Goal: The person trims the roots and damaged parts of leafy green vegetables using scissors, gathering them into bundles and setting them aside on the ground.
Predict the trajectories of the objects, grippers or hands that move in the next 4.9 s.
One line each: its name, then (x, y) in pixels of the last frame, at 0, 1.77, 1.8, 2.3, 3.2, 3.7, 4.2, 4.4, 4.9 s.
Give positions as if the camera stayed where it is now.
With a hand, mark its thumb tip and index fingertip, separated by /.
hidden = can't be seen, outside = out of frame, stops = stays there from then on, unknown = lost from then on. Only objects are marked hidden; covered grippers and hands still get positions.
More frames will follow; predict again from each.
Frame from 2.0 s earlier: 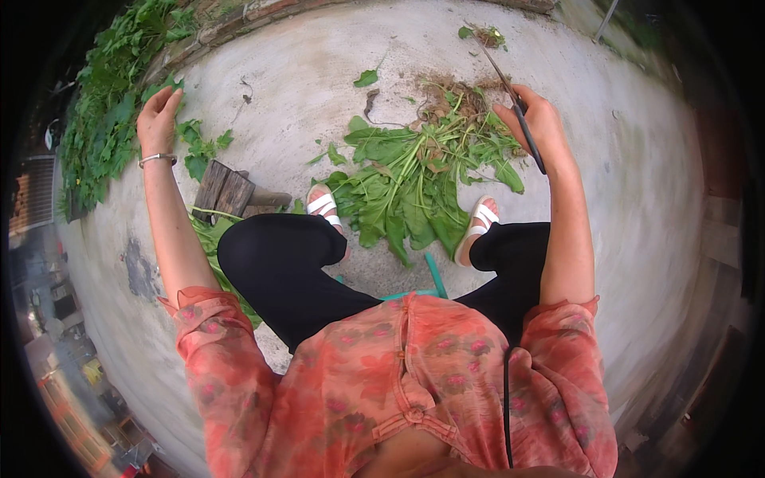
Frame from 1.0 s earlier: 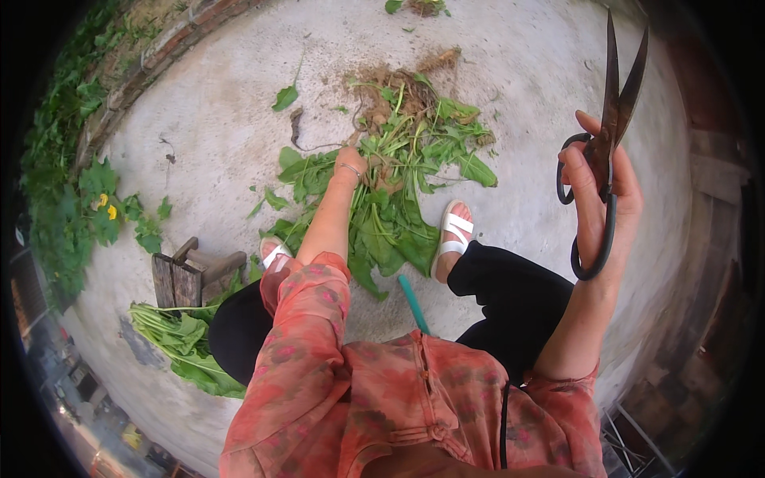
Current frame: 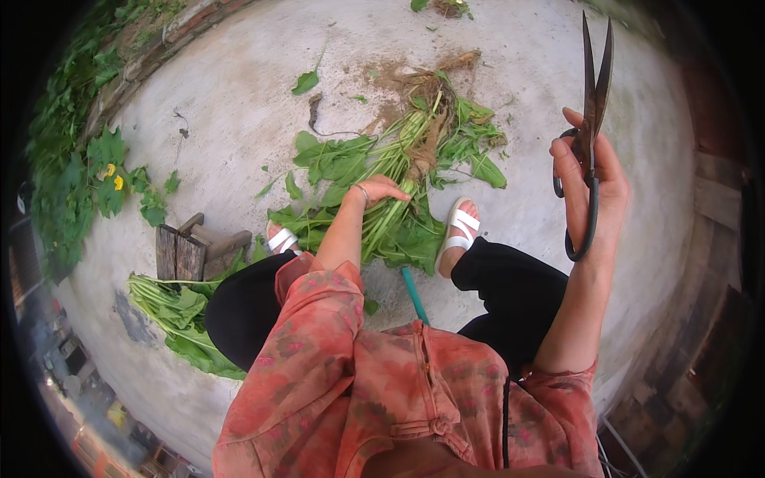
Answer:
large black-handled scissors: (586, 149) (464, 136) (465, 137) (480, 139) (484, 151) (485, 142) (550, 134) (539, 115) (384, 150)
leafy green plant with thick taproot: (380, 213) (301, 170) (303, 170) (297, 158) (294, 148) (366, 170) (295, 234) (279, 279) (307, 179)
left hand: (409, 194)/(401, 194) (424, 146)/(419, 112) (425, 146)/(419, 112) (422, 128)/(425, 85) (429, 138)/(440, 99) (462, 100)/(456, 61) (202, 52)/(221, 13) (121, 106)/(141, 54) (139, 63)/(157, 57)
right hand: (554, 146)/(565, 120) (455, 159)/(446, 120) (457, 158)/(448, 120) (475, 161)/(467, 131) (470, 158)/(466, 150) (472, 142)/(478, 146) (535, 138)/(544, 130) (508, 122)/(518, 102) (341, 191)/(355, 148)

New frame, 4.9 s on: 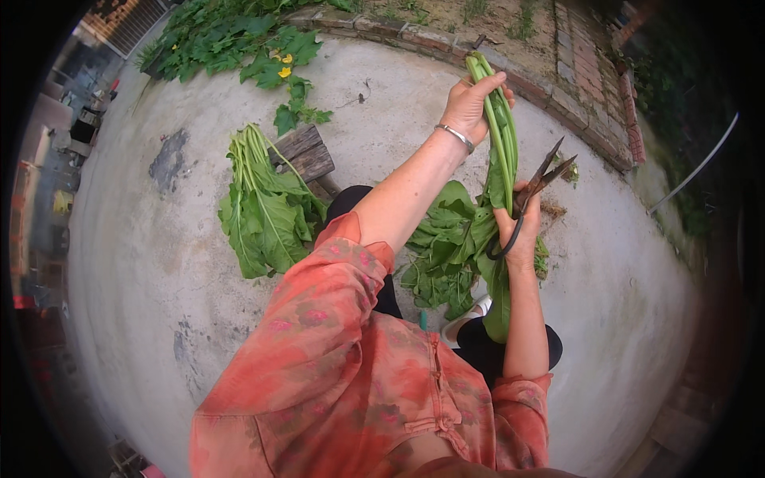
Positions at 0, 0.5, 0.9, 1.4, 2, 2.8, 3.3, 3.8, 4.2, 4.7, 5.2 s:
large black-handled scissors: (527, 197) (547, 204) (540, 208) (531, 202) (535, 212) (576, 237) (588, 254) (596, 273) (591, 271) (586, 260) (583, 269)
leafy green plant with thick taproot: (498, 179) (431, 159) (186, 215) (257, 207) (267, 205) (249, 192) stops
single long-stemmed green leaf: hidden hidden hidden hidden hidden hidden hidden (487, 221) (476, 229) (486, 216) (448, 205)
left hand: (506, 80)/(499, 81) (469, 72)/(457, 58) (184, 109)/(181, 112) (246, 170)/(239, 172) (264, 167)/(251, 176) (372, 84)/(354, 73) (494, 170)/(491, 165) (483, 216)/(484, 215) (491, 221)/(487, 219) (501, 187)/(499, 187) (476, 213)/(476, 209)
right hand: (495, 200)/(515, 188) (534, 205)/(536, 184) (537, 200)/(530, 191) (525, 196)/(519, 191) (526, 206)/(523, 201) (560, 240)/(577, 233) (574, 265)/(595, 253) (578, 282)/(599, 269) (575, 281)/(595, 267) (574, 271)/(592, 259) (572, 280)/(590, 269)

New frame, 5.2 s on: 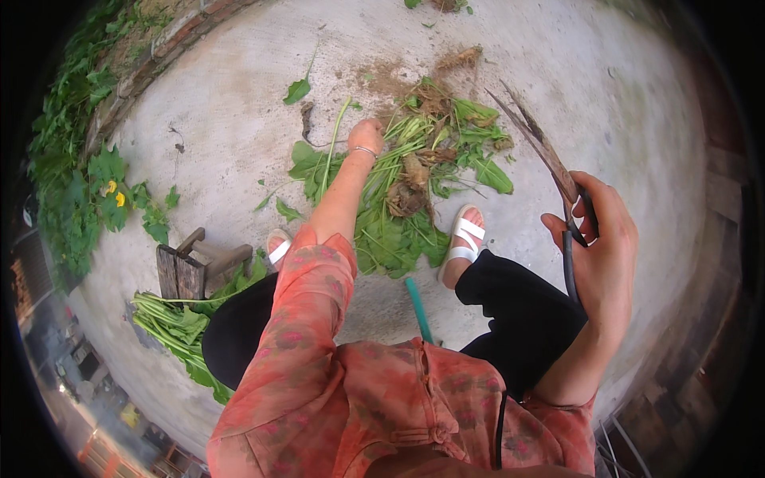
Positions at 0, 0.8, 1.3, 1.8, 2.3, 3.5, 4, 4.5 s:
large black-handled scissors: (565, 189) (551, 190) (552, 163) (541, 158) (498, 132) (471, 149) (398, 199) (413, 213)
leafy green plant with fibrous root: (388, 173) (405, 185) (384, 217) (384, 236) (405, 223) (318, 260) (253, 258) (286, 289)
left hand: (377, 134)/(374, 128) (426, 150)/(415, 154) (390, 175)/(384, 171) (378, 190)/(367, 186) (367, 186)/(380, 174) (327, 193)/(315, 165) (259, 206)/(254, 178) (317, 259)/(322, 214)
right hand: (553, 220)/(579, 183) (546, 220)/(565, 182) (541, 198)/(564, 162) (524, 182)/(545, 151) (453, 153)/(491, 114) (437, 171)/(447, 126) (380, 236)/(396, 181) (377, 237)/(391, 166)

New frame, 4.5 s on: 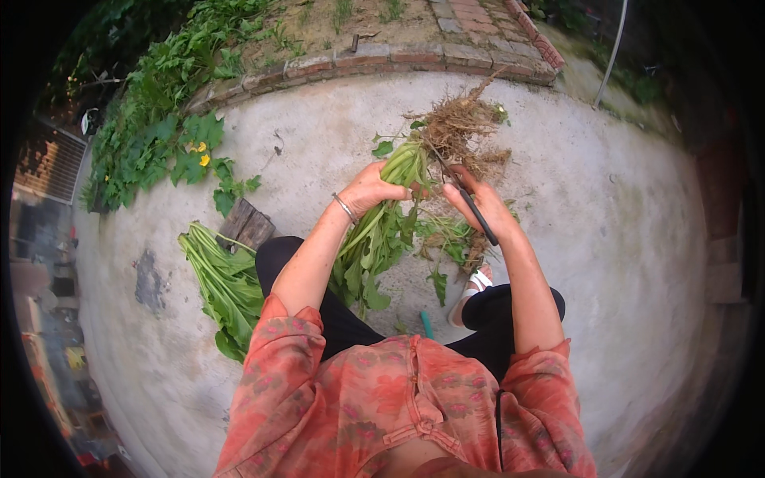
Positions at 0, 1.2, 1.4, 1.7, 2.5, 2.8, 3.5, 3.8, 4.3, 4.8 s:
large black-handled scissors: (460, 191) (466, 196) (471, 195) (473, 200) (479, 207) (479, 209) (479, 217) (477, 214) stops
leafy green plant with fibrous root: (378, 215) (377, 207) (382, 211) (381, 212) (392, 217) (389, 216) (395, 220) (391, 220) (392, 223) (386, 221)
left hand: (411, 194)/(417, 179) (410, 196)/(414, 185) (415, 202)/(419, 194) (414, 205)/(415, 197) (422, 217)/(422, 211) (417, 215)/(420, 210) (422, 219)/(425, 214) (421, 214)/(424, 206) (421, 218)/(423, 211) (417, 210)/(418, 197)
right hand: (444, 189)/(452, 173) (458, 205)/(462, 184) (461, 204)/(466, 184) (469, 209)/(466, 194) (472, 216)/(470, 200) (476, 219)/(467, 210) (469, 223)/(466, 202) (470, 223)/(461, 205) (470, 225)/(462, 214) (462, 220)/(462, 223)

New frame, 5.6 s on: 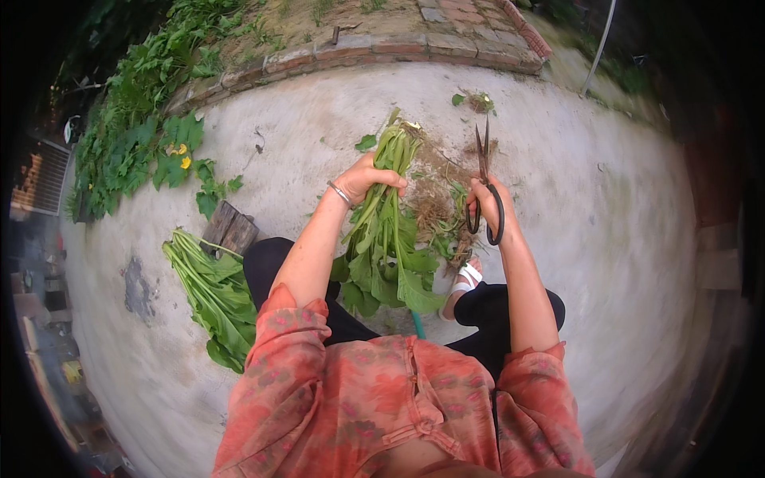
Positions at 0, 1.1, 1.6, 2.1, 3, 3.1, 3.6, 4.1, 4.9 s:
large black-handled scissors: (484, 182) (484, 167) (460, 174) (522, 163) (477, 162) (478, 162) (525, 152) (525, 157) (444, 168)
leafy green plant with fibrous root: (382, 209) (368, 219) (373, 211) (376, 216) (405, 224) (405, 224) (392, 198) (369, 196) (406, 226)
small bunch of thin leafy stems: hidden hidden hidden hidden (438, 189) (440, 189) (448, 173) (447, 205) hidden
left hand: (402, 181)/(404, 171) (399, 219)/(417, 187) (401, 210)/(409, 189) (409, 198)/(408, 180) (414, 182)/(434, 179) (414, 182)/(433, 179) (386, 153)/(405, 141) (369, 152)/(375, 142) (413, 187)/(425, 169)
right hand: (471, 179)/(467, 177) (473, 178)/(472, 166) (441, 187)/(443, 167) (506, 158)/(509, 146) (453, 161)/(457, 152) (453, 160)/(458, 151) (509, 144)/(508, 135) (508, 152)/(507, 150) (424, 183)/(432, 156)

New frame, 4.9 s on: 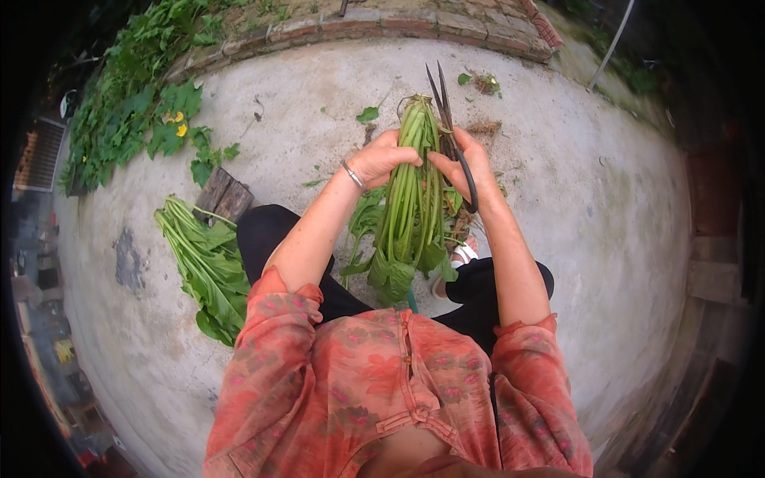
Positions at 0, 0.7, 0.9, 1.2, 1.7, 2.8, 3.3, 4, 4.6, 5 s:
large black-handled scissors: (452, 141) (462, 137) (474, 131) (476, 133) (480, 139) (473, 149) (511, 136) (513, 130) (520, 136) (509, 142)
leafy green plant with fibrous root: (410, 197) (393, 185) (410, 179) (380, 173) (412, 197) (413, 218) (413, 215) (120, 349) (209, 263) (218, 260)
left hand: (419, 157)/(432, 141) (413, 152)/(411, 128) (420, 155)/(418, 129) (427, 167)/(419, 137) (434, 151)/(437, 144) (419, 149)/(418, 137) (469, 202)/(457, 144) (40, 264)/(62, 240) (170, 223)/(163, 241) (194, 220)/(173, 236)
right hand: (431, 154)/(440, 128) (440, 148)/(448, 125) (445, 137)/(456, 116) (446, 142)/(456, 116) (457, 165)/(455, 124) (460, 185)/(450, 139) (496, 146)/(492, 104) (507, 122)/(493, 106) (513, 125)/(502, 116) (503, 132)/(495, 124)

